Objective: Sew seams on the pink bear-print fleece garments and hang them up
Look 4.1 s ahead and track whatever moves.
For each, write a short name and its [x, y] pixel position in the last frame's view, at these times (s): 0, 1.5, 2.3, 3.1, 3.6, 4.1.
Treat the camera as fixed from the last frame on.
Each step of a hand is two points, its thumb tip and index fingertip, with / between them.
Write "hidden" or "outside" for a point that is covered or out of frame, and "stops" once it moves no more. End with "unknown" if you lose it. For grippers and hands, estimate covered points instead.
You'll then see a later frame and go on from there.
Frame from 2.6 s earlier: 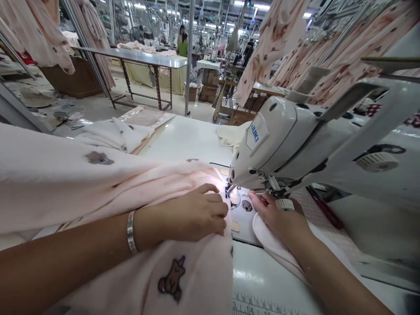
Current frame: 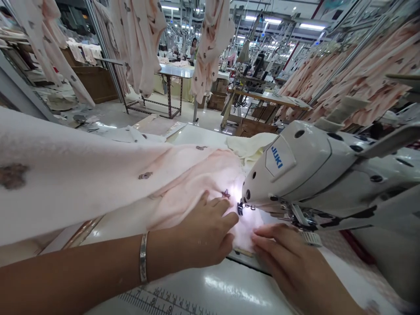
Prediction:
pink bear-print fleece garment: [174, 184] [177, 182] [177, 183] [176, 182] [175, 183] [163, 210]
left hand: [230, 236]/[232, 228] [235, 221]/[235, 215] [237, 222]/[233, 230] [239, 227]/[234, 232] [240, 208]/[227, 213] [233, 276]/[221, 250]
right hand: [261, 249]/[251, 240] [252, 239]/[248, 236] [250, 240]/[239, 237] [273, 220]/[261, 221] [257, 223]/[253, 211] [261, 238]/[249, 232]

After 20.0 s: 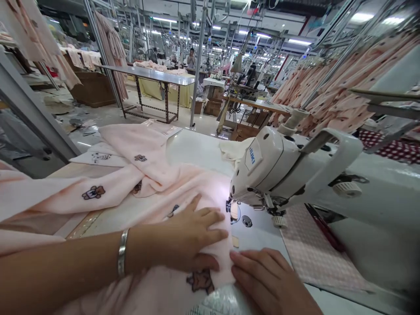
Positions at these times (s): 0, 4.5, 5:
pink bear-print fleece garment: [161, 210] [150, 211] [154, 211]
left hand: [222, 269]/[230, 236] [208, 231]/[206, 236] [206, 240]/[202, 246]

